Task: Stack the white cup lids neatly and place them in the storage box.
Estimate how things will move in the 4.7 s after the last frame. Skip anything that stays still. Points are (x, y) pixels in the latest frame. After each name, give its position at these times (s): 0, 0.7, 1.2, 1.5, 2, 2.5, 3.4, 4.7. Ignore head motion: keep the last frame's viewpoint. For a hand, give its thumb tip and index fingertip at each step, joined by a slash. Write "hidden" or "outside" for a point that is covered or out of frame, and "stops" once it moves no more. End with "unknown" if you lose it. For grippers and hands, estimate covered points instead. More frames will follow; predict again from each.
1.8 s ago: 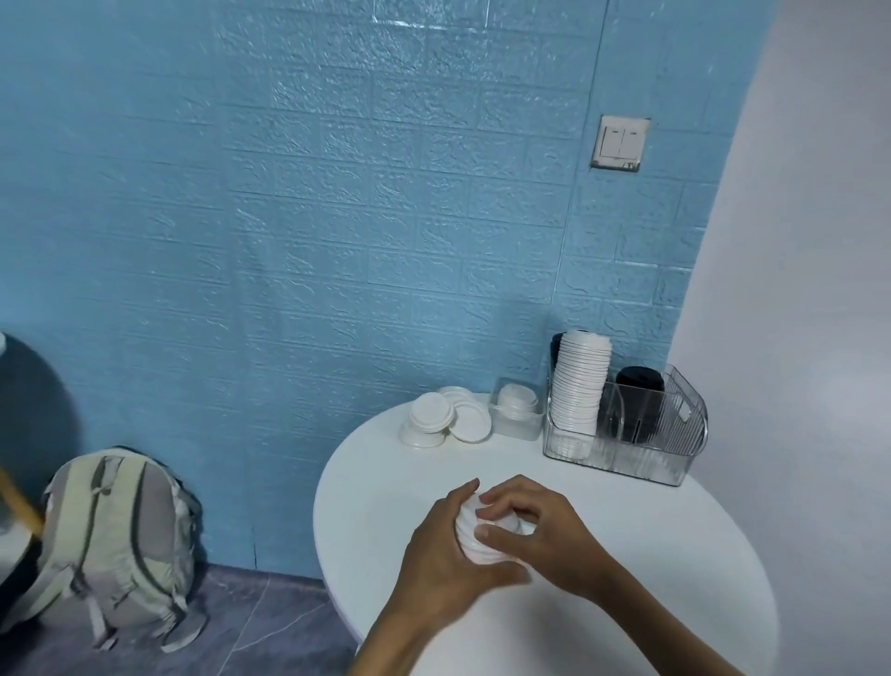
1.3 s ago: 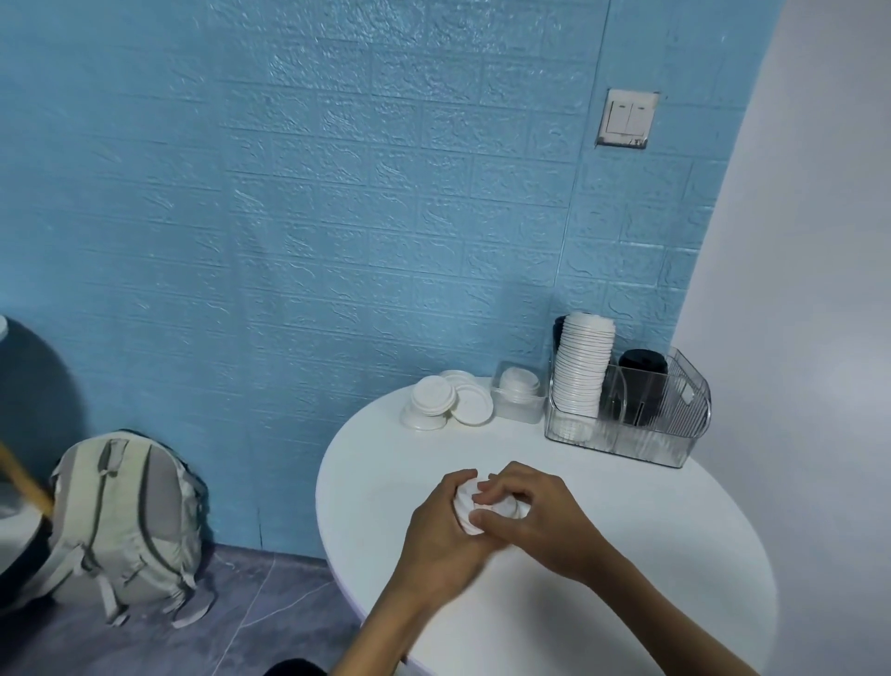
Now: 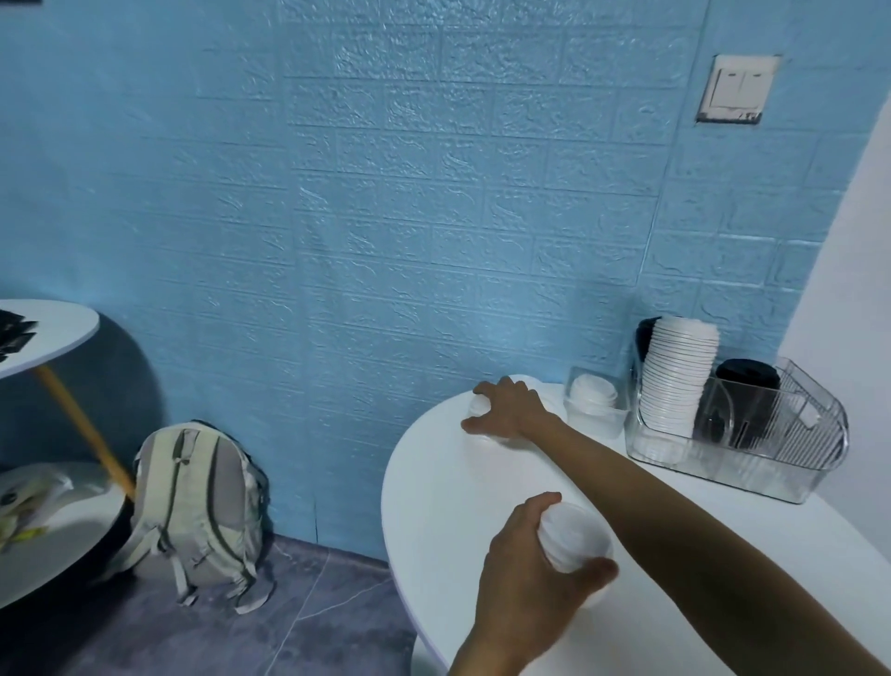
main stack of white cup lids: (574, 544) (575, 543) (586, 557) (573, 547) (572, 549) (566, 543) (579, 537) (574, 538)
small bunch of white lids: (482, 408) (494, 445) (555, 456) (596, 503) (583, 528) hidden hidden hidden
white cup lid: (553, 422) (553, 422) (553, 422) (553, 422) (553, 422) (553, 422) (546, 424) (578, 514)
left hand: (614, 554)/(560, 487) (626, 571)/(565, 496) (630, 590)/(585, 515) (630, 590)/(563, 488) (636, 601)/(545, 459) (628, 612)/(564, 471) (630, 587)/(569, 495) (635, 583)/(546, 463)
right hand: (463, 425)/(475, 392) (473, 473)/(489, 427) (531, 487)/(532, 440) (572, 541)/(559, 475) (548, 514)/(547, 509) (545, 538)/(540, 500) (525, 439)/(544, 413) (571, 551)/(587, 494)

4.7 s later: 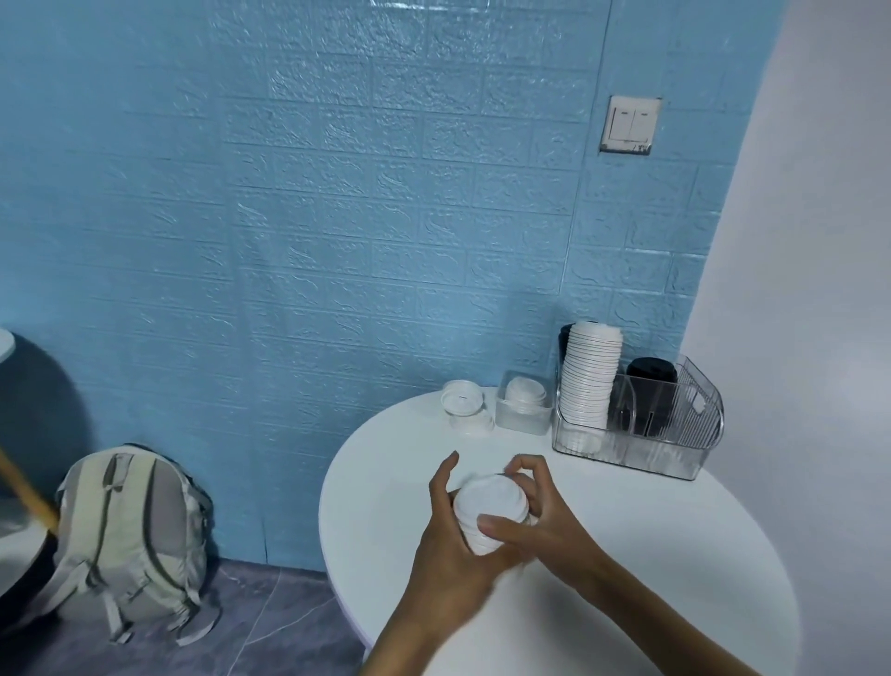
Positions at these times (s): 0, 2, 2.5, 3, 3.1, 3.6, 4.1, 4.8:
white cup lid: (462, 399) (456, 393) (453, 406) (450, 419) (449, 422) (528, 508) (549, 522) (525, 501)
left hand: (537, 554)/(463, 456) (524, 537)/(488, 492) (509, 544)/(477, 483) (526, 539)/(496, 486) (532, 544)/(495, 489) (517, 543)/(489, 500) (513, 540)/(489, 499) (519, 541)/(491, 491)
right hand: (484, 533)/(504, 483) (436, 396)/(450, 377) (416, 396)/(438, 370) (440, 419)/(438, 398) (444, 431)/(437, 407) (527, 546)/(502, 496) (542, 509)/(535, 454) (510, 510)/(503, 491)

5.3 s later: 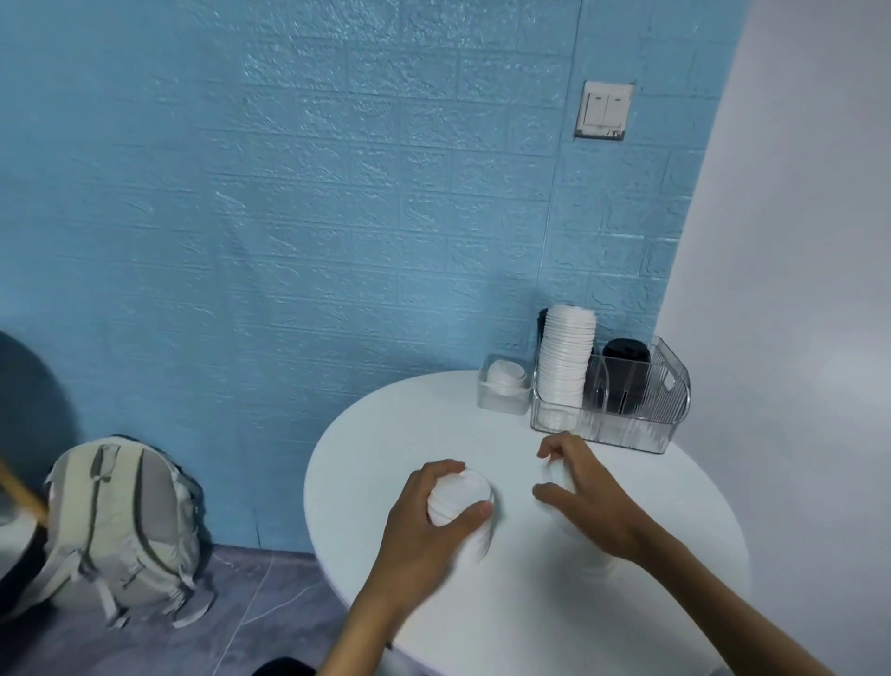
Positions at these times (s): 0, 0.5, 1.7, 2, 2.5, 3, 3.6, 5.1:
white cup lid: (557, 474) (562, 525) (461, 478) hidden hidden hidden hidden hidden
white cup lid: (592, 557) (592, 557) (592, 557) (592, 557) (592, 557) (592, 557) (464, 479) hidden
left hand: (486, 507)/(466, 473) (487, 505)/(466, 470) (490, 514)/(460, 450) (489, 518)/(461, 454) (490, 515)/(467, 466) (491, 515)/(468, 469) (492, 519)/(453, 452) (490, 520)/(456, 462)
right hand: (537, 493)/(537, 463) (547, 541)/(536, 514) (466, 495)/(452, 463) (464, 486)/(455, 463) (466, 489)/(457, 455) (555, 588)/(551, 526) (459, 490)/(455, 472) (464, 387)/(463, 378)

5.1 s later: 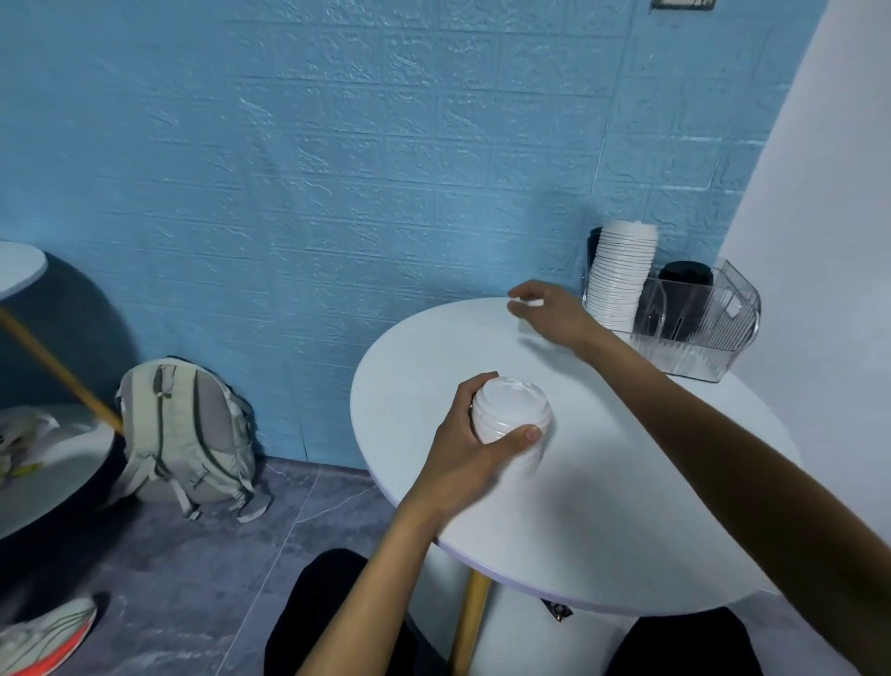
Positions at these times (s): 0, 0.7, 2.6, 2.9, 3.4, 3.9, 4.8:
short stack of white lids: hidden hidden (542, 277) (516, 261) (504, 376) (496, 393) (491, 389)
right hand: (510, 308)/(508, 299) (534, 297)/(541, 291) (525, 296)/(529, 282) (487, 283)/(499, 237) (511, 421)/(484, 364) (470, 362)/(476, 383) (465, 349)/(457, 343)

